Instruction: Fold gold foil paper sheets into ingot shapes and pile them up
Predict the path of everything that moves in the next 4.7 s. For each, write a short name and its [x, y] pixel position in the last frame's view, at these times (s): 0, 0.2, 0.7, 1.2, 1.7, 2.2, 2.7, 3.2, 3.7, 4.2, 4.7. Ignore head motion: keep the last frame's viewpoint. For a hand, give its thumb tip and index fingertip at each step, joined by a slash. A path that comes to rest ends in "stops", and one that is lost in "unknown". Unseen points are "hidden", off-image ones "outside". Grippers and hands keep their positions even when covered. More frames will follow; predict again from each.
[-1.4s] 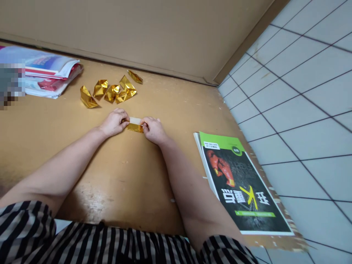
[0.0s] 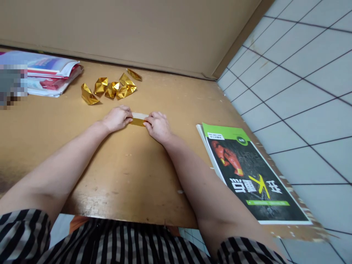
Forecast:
left hand: [131, 119]/[133, 120] [131, 120]/[132, 121] [132, 120]/[134, 121] [144, 138]/[144, 122] [145, 139]/[145, 124] [145, 139]/[144, 125] [144, 138]/[144, 124] [142, 135]/[142, 125] [129, 119]/[133, 117] stops
right hand: [143, 122]/[141, 123] [143, 122]/[140, 124] [143, 122]/[142, 121] [146, 121]/[144, 120] [149, 119]/[145, 119] [156, 118]/[148, 118] [151, 117]/[148, 118] [144, 121]/[140, 120] [140, 124]/[140, 121] stops

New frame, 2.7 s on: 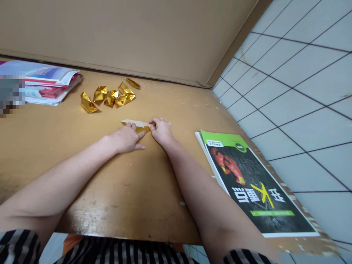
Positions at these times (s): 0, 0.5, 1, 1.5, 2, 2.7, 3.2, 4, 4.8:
left hand: [143, 146]/[143, 132] [141, 143]/[141, 133] [128, 126]/[131, 124] [129, 130]/[131, 124] [129, 128]/[131, 123] [129, 127]/[130, 124] [131, 130]/[131, 122] [128, 124]/[129, 120] [128, 125]/[128, 121]
right hand: [149, 125]/[147, 125] [143, 128]/[139, 127] [139, 131]/[139, 128] [139, 131]/[139, 128] [139, 132]/[139, 128] [139, 132]/[138, 128] [138, 131]/[138, 129] [145, 126]/[144, 121] [145, 127]/[145, 120]

